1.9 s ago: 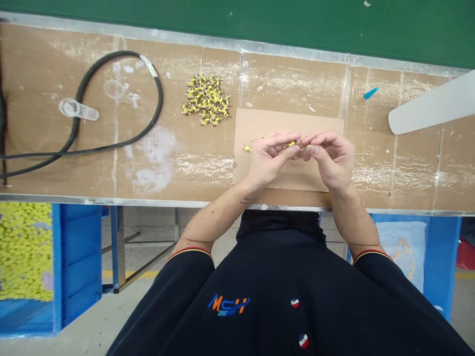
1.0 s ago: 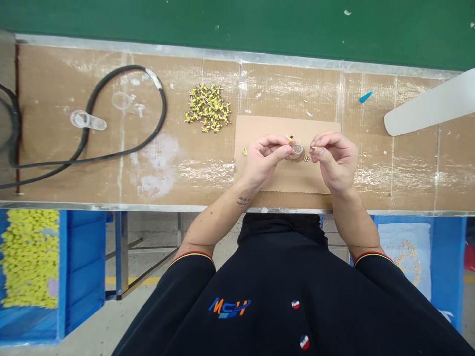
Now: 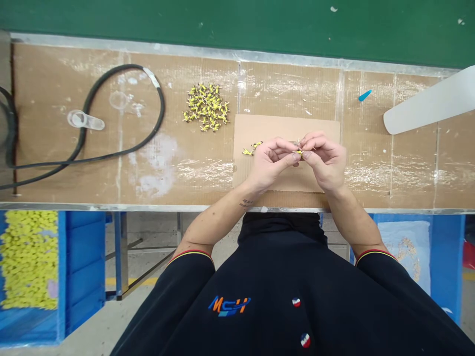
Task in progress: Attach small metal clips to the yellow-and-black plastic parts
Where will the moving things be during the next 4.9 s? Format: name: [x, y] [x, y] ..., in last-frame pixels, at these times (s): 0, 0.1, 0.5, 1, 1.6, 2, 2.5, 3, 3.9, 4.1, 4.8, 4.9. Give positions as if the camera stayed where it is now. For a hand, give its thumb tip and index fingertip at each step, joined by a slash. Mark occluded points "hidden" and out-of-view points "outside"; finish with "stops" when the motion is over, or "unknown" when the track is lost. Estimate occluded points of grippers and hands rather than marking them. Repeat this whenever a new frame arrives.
left hand: [304, 158]/[296, 153] [304, 158]/[296, 154] [304, 156]/[299, 152] [303, 158]/[298, 154] [303, 157]/[299, 154] [304, 156]/[298, 154] [306, 160]/[300, 159] [306, 160]/[298, 158] [298, 153]/[292, 148] [248, 119]/[242, 119] [248, 154]/[253, 147] [248, 152]/[250, 149]
right hand: [301, 153]/[300, 155] [301, 153]/[301, 154] [298, 153]/[299, 155] [298, 154]/[299, 156] [297, 154]/[299, 156] [299, 153]/[300, 157] [297, 158]/[303, 163] [299, 157]/[304, 163] [306, 153]/[302, 158] [317, 146]/[312, 150] [319, 156]/[315, 158] [315, 158]/[311, 161]

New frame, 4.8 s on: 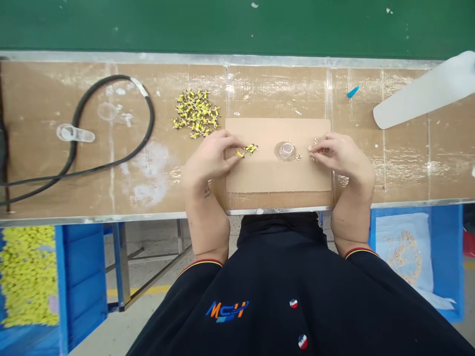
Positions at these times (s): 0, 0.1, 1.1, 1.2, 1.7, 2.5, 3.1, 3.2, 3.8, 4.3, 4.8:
yellow-and-black plastic part: [240, 154] [241, 153] [239, 141] [244, 143] [274, 159] [275, 161] [279, 162] [280, 163] hidden hidden [254, 133]
small metal clip: hidden hidden hidden [317, 147] [299, 157] [297, 160] [295, 163] hidden hidden hidden [293, 151]
left hand: [241, 157]/[245, 149] [241, 155]/[244, 152] [244, 144]/[247, 143] [251, 145]/[252, 145] [292, 162]/[291, 159] [299, 166]/[294, 167] [301, 172]/[296, 166] [302, 173]/[297, 168] [300, 171]/[297, 174] [298, 167]/[292, 169] [263, 133]/[260, 119]
right hand: [313, 154]/[309, 157] [309, 157]/[305, 160] [320, 155]/[320, 157] [318, 152]/[320, 154] [297, 164]/[301, 161] [288, 175]/[293, 168] [291, 175]/[294, 170] [290, 176]/[295, 171] [289, 182]/[294, 174] [290, 167]/[293, 167] [294, 150]/[292, 154]

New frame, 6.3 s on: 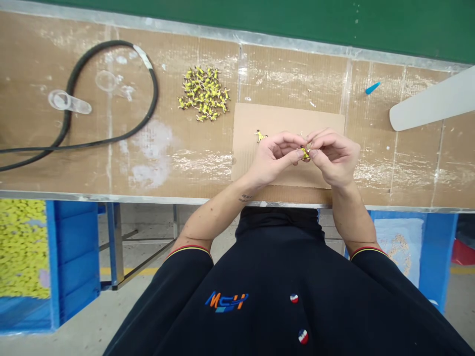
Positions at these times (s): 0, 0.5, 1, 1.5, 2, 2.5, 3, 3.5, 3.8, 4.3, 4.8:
left hand: [309, 154]/[306, 148] [311, 157]/[304, 150] [310, 156]/[306, 150] [303, 156]/[308, 155] [310, 164]/[307, 141] [303, 159]/[302, 154] [303, 156]/[304, 152] [302, 156]/[302, 153] [302, 158]/[304, 153] [302, 156]/[302, 153] [203, 101]/[198, 94]
right hand: [308, 151]/[309, 155] [306, 150]/[306, 155] [306, 151]/[306, 156] [300, 154]/[306, 156] [299, 156]/[309, 161] [307, 159]/[310, 157] [303, 162]/[308, 163] [302, 162]/[307, 163] [303, 162]/[308, 161] [300, 162]/[305, 162] [325, 145]/[324, 144]

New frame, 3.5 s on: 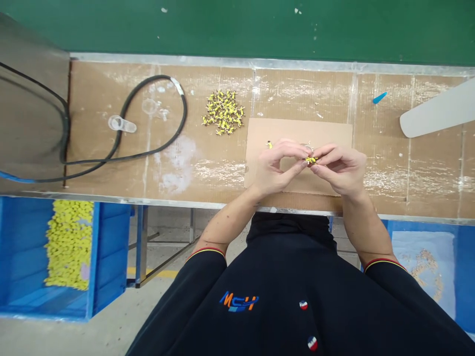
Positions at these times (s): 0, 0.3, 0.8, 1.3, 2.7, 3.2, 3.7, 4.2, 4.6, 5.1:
yellow-and-black plastic part: [311, 160] [312, 160] [311, 160] hidden [204, 121] stops
yellow-and-black plastic part: [269, 144] [269, 144] [269, 144] [269, 144] [270, 144] [263, 140] [267, 135] [272, 143] [276, 150] [281, 160]
left hand: [310, 163]/[310, 161] [310, 165]/[312, 160] [310, 164]/[310, 161] [222, 117]/[218, 112] [260, 145]/[263, 146] [264, 137]/[262, 136] [271, 137]/[268, 128] [266, 130]/[268, 131] [260, 128]/[263, 134] [309, 172]/[305, 164]
right hand: [310, 169]/[315, 170] [311, 169]/[316, 169] [309, 170]/[313, 169] [332, 153]/[332, 152] [334, 165]/[334, 171] [331, 164]/[331, 168] [288, 176]/[290, 183] [290, 172]/[289, 180] [289, 172]/[287, 180] [310, 169]/[317, 164]

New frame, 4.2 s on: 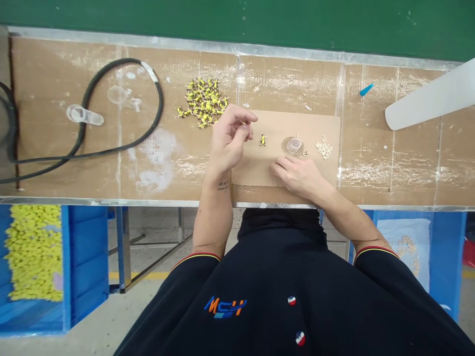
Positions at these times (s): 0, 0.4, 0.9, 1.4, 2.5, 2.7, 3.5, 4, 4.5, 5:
yellow-and-black plastic part: [256, 135] [260, 143] [266, 153] [266, 163] [260, 125] [263, 127] [293, 154] [295, 154] stops
small metal clip: hidden hidden [295, 163] [295, 157] [299, 147] [299, 147] [301, 150] [300, 151] hidden hidden
left hand: [251, 123]/[254, 123] [245, 120]/[248, 127] [296, 166]/[292, 158] [293, 159]/[294, 158] [269, 127]/[264, 115] [274, 131]/[272, 120] [299, 154]/[298, 146] [302, 156]/[300, 148] [304, 157]/[303, 150] [303, 158]/[303, 151]
right hand: [279, 167]/[279, 175] [278, 167]/[277, 175] [298, 163]/[304, 157] [297, 160]/[310, 145] [302, 148]/[307, 145] [302, 148]/[306, 146] [302, 156]/[329, 148] [298, 159]/[324, 143] stops

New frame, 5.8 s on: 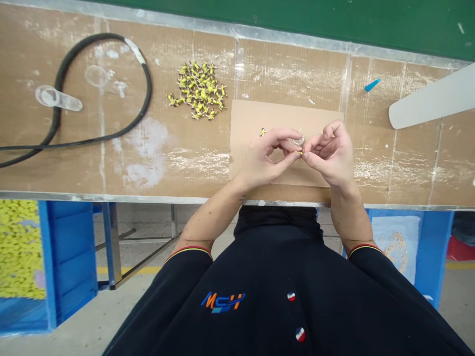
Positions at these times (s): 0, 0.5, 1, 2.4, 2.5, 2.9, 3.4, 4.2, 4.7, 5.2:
yellow-and-black plastic part: [263, 132] [263, 132] [263, 132] [263, 132] [263, 132] [268, 141] [271, 144] [282, 153] [285, 152] [268, 136]
small metal clip: hidden hidden hidden hidden hidden hidden [336, 133] [303, 156] [297, 157] [304, 142]
left hand: [306, 161]/[302, 140] [307, 159]/[304, 138] [301, 158]/[302, 146] [258, 137]/[269, 134] [258, 138]/[270, 135] [262, 144]/[268, 143] [260, 127]/[270, 129] [310, 155]/[303, 161] [306, 153]/[293, 162] [276, 123]/[272, 131]
right hand: [298, 158]/[320, 139] [300, 160]/[318, 143] [302, 158]/[311, 155] [321, 149]/[316, 150] [322, 148]/[317, 151] [321, 149]/[318, 152] [337, 133]/[334, 133] [298, 162]/[302, 160] [297, 161]/[296, 159] [305, 143]/[303, 146]

